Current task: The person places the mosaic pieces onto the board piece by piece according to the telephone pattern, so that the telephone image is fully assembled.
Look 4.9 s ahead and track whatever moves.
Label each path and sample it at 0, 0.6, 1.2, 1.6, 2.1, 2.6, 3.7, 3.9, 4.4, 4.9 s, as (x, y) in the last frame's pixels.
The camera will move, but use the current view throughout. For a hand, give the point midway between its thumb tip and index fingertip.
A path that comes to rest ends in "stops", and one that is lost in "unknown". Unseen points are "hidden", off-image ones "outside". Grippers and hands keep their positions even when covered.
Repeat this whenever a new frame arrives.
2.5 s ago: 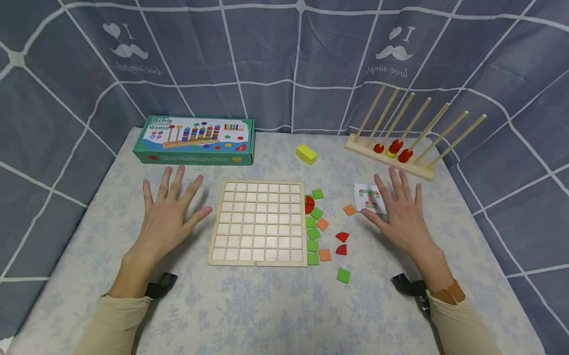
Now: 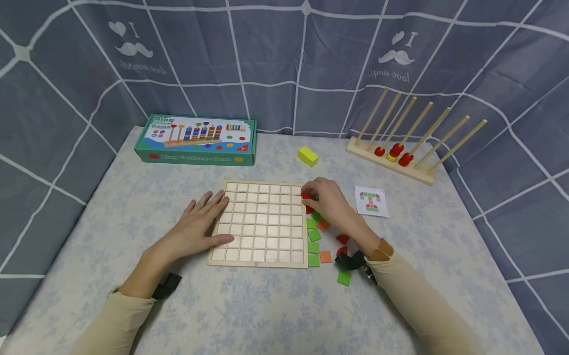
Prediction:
red quarter-circle tile: (306, 195) (288, 197) stops
green square tile: (320, 195) (320, 195) (320, 195) (320, 195) (320, 195) (320, 192) (293, 190) (277, 192) (255, 197) (255, 197)
right hand: (298, 197) (279, 199) (288, 199) (284, 201) (284, 205) (307, 192) (288, 191) (272, 193) (250, 198) (250, 197)

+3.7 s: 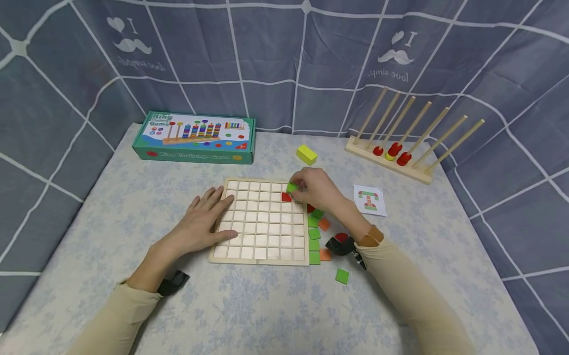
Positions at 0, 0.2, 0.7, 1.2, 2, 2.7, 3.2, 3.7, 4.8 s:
green square tile: (293, 188) (276, 190) (254, 195) stops
green square tile: (311, 199) (311, 199) (311, 199) (311, 199) (311, 199) (308, 192) (288, 205) stops
right hand: (287, 190) (271, 192) (249, 196) (249, 196) (309, 196) (306, 192) (285, 203) (282, 210) (297, 209)

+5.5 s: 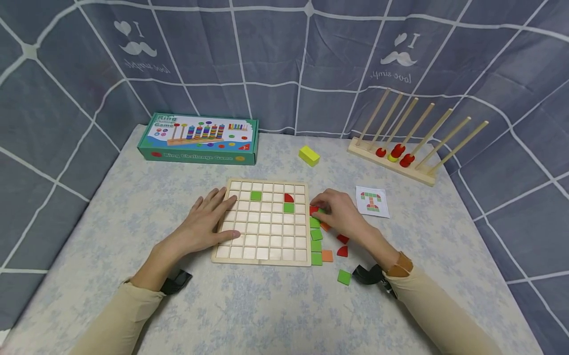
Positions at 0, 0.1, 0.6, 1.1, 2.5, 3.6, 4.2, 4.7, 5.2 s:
red quarter-circle tile: (314, 209) (314, 209) (299, 196) (293, 192) (245, 192) stops
green square tile: (321, 214) (321, 214) (321, 214) (321, 214) (321, 214) (321, 214) (321, 213) (298, 194) (278, 196)
right hand: (308, 211) (309, 212) (298, 193) (287, 194) (242, 189) (304, 200) (318, 213) (294, 194) (274, 197)

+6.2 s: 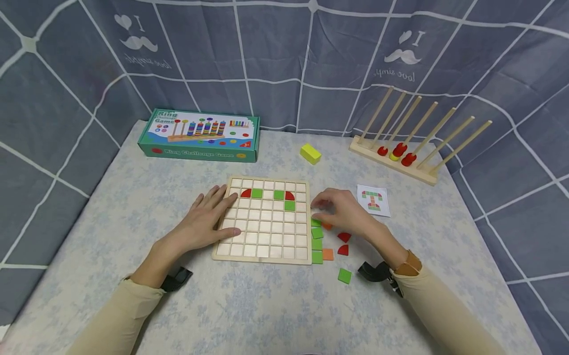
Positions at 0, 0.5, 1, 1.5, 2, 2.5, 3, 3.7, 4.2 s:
green square tile: (316, 222) (316, 218) (316, 196) (289, 191) (270, 195) stops
right hand: (309, 213) (311, 220) (311, 199) (283, 192) (265, 196) (271, 197) (276, 201) (323, 208) (342, 212)

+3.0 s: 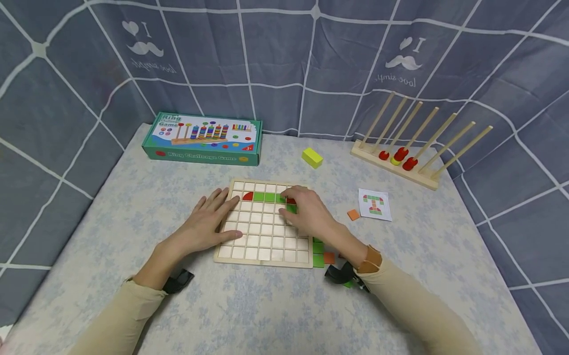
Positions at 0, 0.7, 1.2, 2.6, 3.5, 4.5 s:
orange square tile: (353, 214) (352, 214) (352, 214) (301, 205) (269, 208) (269, 207)
right hand: (278, 204) (325, 211) (344, 215) (295, 205) (262, 211) (316, 213)

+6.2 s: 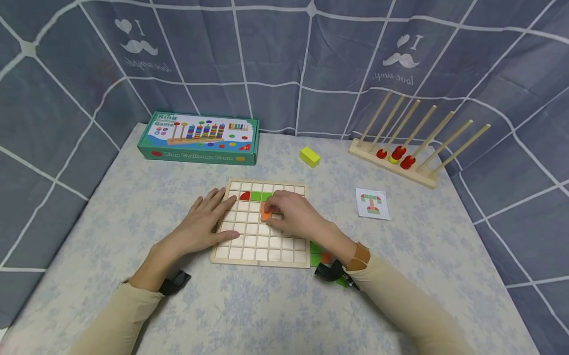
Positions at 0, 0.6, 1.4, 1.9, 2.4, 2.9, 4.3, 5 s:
orange square tile: (326, 257) (326, 257) (326, 257) (327, 258) (327, 238) (327, 220) (263, 229) (264, 228)
right hand: (264, 218) (262, 224) (307, 227) (318, 239) (321, 238) (321, 222) (257, 237) (300, 228)

